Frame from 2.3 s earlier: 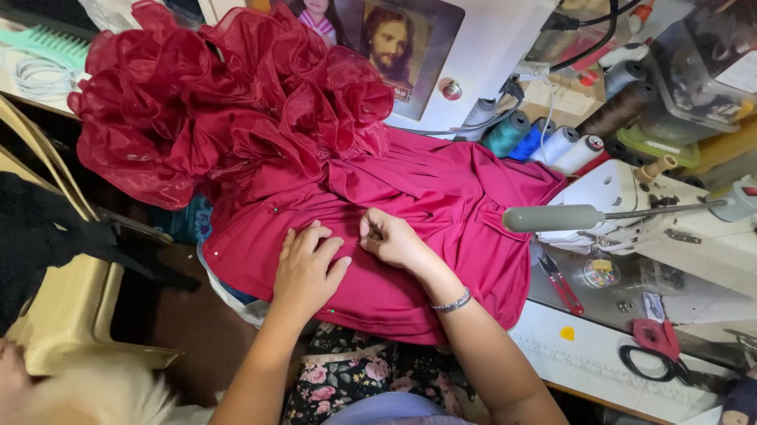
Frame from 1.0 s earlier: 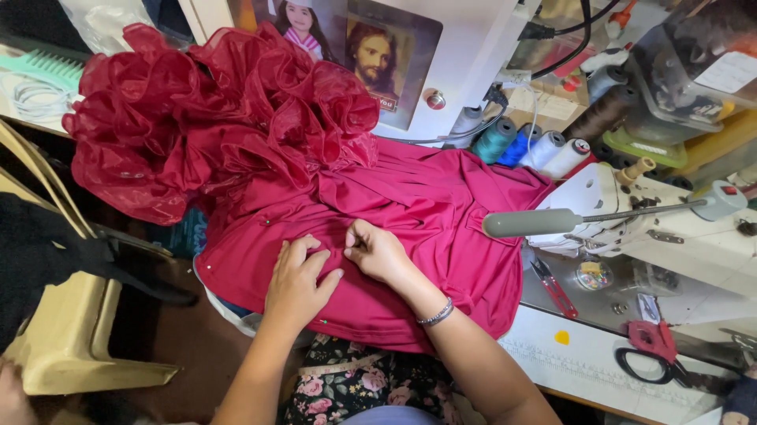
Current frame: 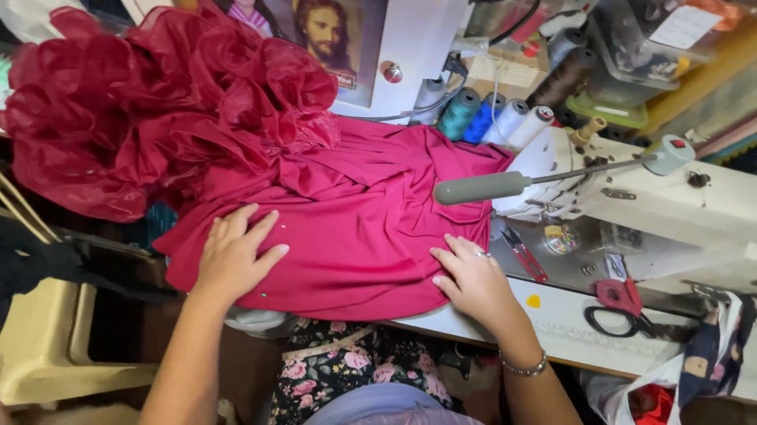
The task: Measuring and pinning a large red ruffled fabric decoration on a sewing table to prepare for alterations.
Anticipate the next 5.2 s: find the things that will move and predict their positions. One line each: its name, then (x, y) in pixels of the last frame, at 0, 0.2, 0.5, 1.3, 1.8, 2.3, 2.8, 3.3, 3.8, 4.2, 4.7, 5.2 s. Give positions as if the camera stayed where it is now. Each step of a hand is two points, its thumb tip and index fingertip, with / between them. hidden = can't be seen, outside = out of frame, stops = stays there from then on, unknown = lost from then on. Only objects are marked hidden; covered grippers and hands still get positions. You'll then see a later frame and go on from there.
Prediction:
red ruffled dress: (266, 183) (261, 176) (270, 176) (273, 166) (280, 167) (277, 168) (277, 174) (278, 183) stops
left hand: (281, 249)/(275, 216) (260, 240)/(254, 207) (279, 238)/(277, 217) (318, 218)/(312, 189) (310, 224)/(311, 187) (303, 231)/(307, 196) (275, 226)/(281, 212) (262, 260)/(255, 219) (277, 248)/(275, 217) (280, 242)/(275, 210) (287, 253)/(275, 212) (344, 289)/(339, 248)
right hand: (438, 278)/(435, 254) (439, 289)/(441, 285) (438, 265)/(434, 246) (445, 148)/(451, 111) (454, 310)/(452, 311) (445, 235)/(440, 214) (424, 222)/(425, 218) (462, 299)/(464, 304) (423, 292)/(419, 266) (443, 271)/(441, 265) (449, 314)/(455, 314) (446, 325)/(453, 323)

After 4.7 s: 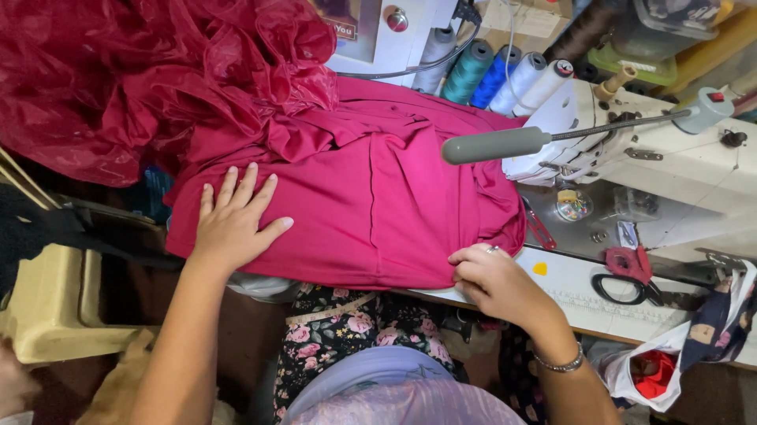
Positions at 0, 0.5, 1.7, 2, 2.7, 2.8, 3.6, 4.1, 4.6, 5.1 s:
left hand: (288, 221)/(274, 179) (348, 258)/(341, 216) (397, 303)/(398, 252) (336, 271)/(335, 251) (234, 266)/(228, 270) (230, 268)/(225, 274) (263, 260)/(249, 246) (323, 192)/(310, 157) stops
right hand: (455, 283)/(461, 284) (452, 295)/(459, 292) (373, 134)/(364, 107) (390, 283)/(386, 277) (391, 288)/(395, 277) (392, 285)/(397, 277) (403, 280)/(399, 274) (395, 198)/(394, 163) (384, 260)/(379, 235) (402, 260)/(400, 255)

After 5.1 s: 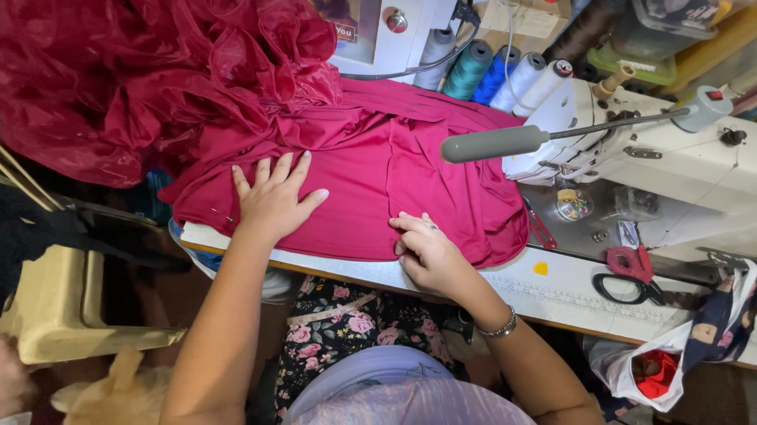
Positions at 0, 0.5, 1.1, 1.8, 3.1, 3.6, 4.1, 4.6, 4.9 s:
beige measuring tape: (332, 312) (332, 312) (332, 312) (332, 312) (332, 312) (332, 312) (332, 312) (332, 312) (349, 298)
left hand: (320, 190)/(308, 156) (323, 202)/(309, 164) (362, 260)/(366, 220) (370, 271)/(367, 271) (347, 276)/(355, 260) (299, 273)/(303, 264) (299, 269)/(300, 269) (335, 275)/(343, 269) (335, 276)/(338, 274)
right hand: (400, 259)/(399, 254) (400, 267)/(399, 260) (404, 268)/(404, 263) (404, 269)/(402, 266) (394, 288)/(382, 269) (391, 288)/(384, 268) (368, 274)/(362, 269) (369, 271)/(370, 273) (370, 342)/(363, 336)

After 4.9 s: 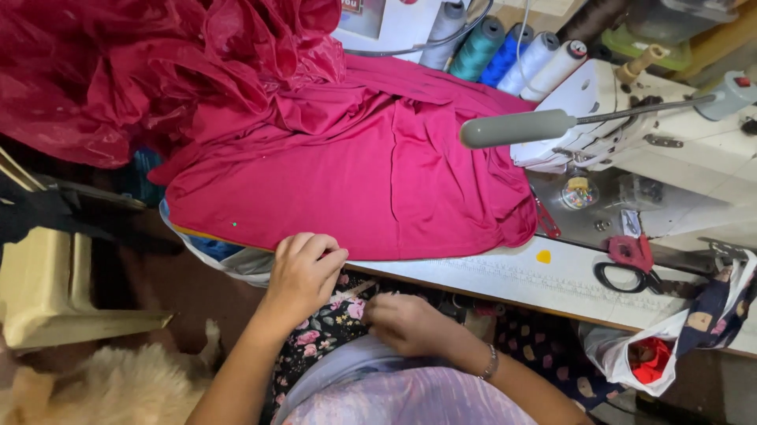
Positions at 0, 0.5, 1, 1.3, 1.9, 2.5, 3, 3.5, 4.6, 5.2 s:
beige measuring tape: (358, 288) (357, 332) (364, 343) (324, 297) (299, 294) (355, 357) (271, 280) (414, 275) (372, 235) (379, 225)
left hand: (337, 263)/(341, 260) (359, 276)/(359, 270) (318, 340)/(328, 319) (220, 353)/(228, 333) (158, 325)/(171, 316) (294, 297)/(309, 280) (165, 257)/(155, 220) (377, 357)/(394, 324) (339, 306)/(340, 305) (372, 269)/(368, 246)
right hand: (373, 329)/(365, 323) (392, 334)/(386, 333) (405, 329)/(383, 314) (431, 238)/(417, 233) (441, 238)/(425, 235) (421, 373)/(416, 382) (376, 342)/(337, 307) (398, 216)/(390, 200) (358, 209)/(357, 156) (359, 216)/(358, 163)

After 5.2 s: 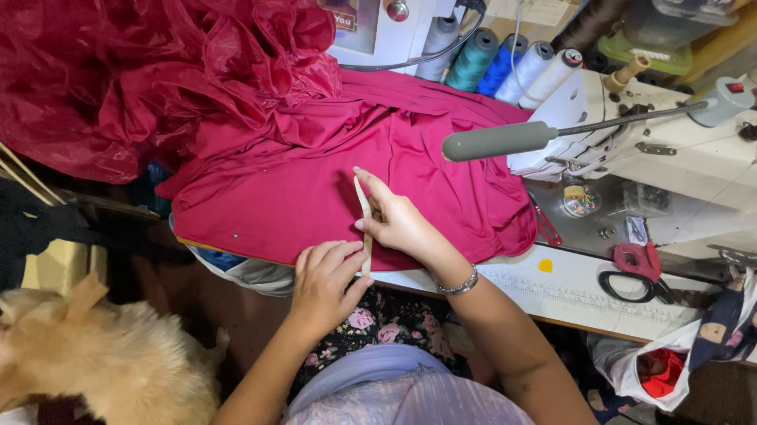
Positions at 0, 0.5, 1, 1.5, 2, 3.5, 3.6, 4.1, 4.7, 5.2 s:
left hand: (370, 278)/(367, 256) (370, 281)/(369, 262) (371, 279)/(370, 264) (370, 280)/(367, 263) (370, 282)/(366, 267) (368, 281)/(368, 270) (365, 285)/(366, 269) (369, 245)/(368, 216) (366, 260)/(371, 215) (360, 265)/(367, 218)
right hand: (357, 226)/(355, 174) (399, 272)/(404, 263) (405, 269)/(412, 271) (405, 270)/(411, 273) (406, 273)/(410, 273) (380, 282)/(372, 272) (381, 279)/(370, 268) (385, 277)/(371, 267) (390, 275)/(372, 263) (401, 284)/(396, 271)

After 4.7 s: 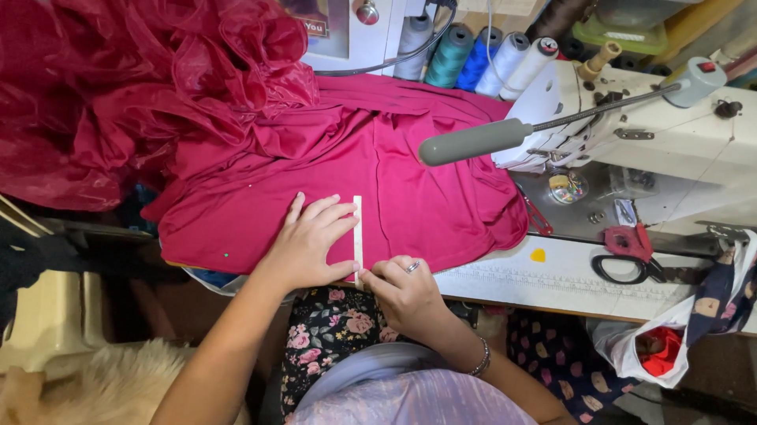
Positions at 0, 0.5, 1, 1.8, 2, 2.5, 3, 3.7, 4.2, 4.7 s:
right hand: (378, 284)/(359, 273) (389, 292)/(384, 279) (580, 198)/(581, 196) (577, 185)/(584, 187) (583, 182)/(586, 183) (572, 183)/(576, 181) (591, 188)/(585, 193) (373, 207)/(379, 214) (371, 189)/(377, 197) (368, 188)/(375, 194)

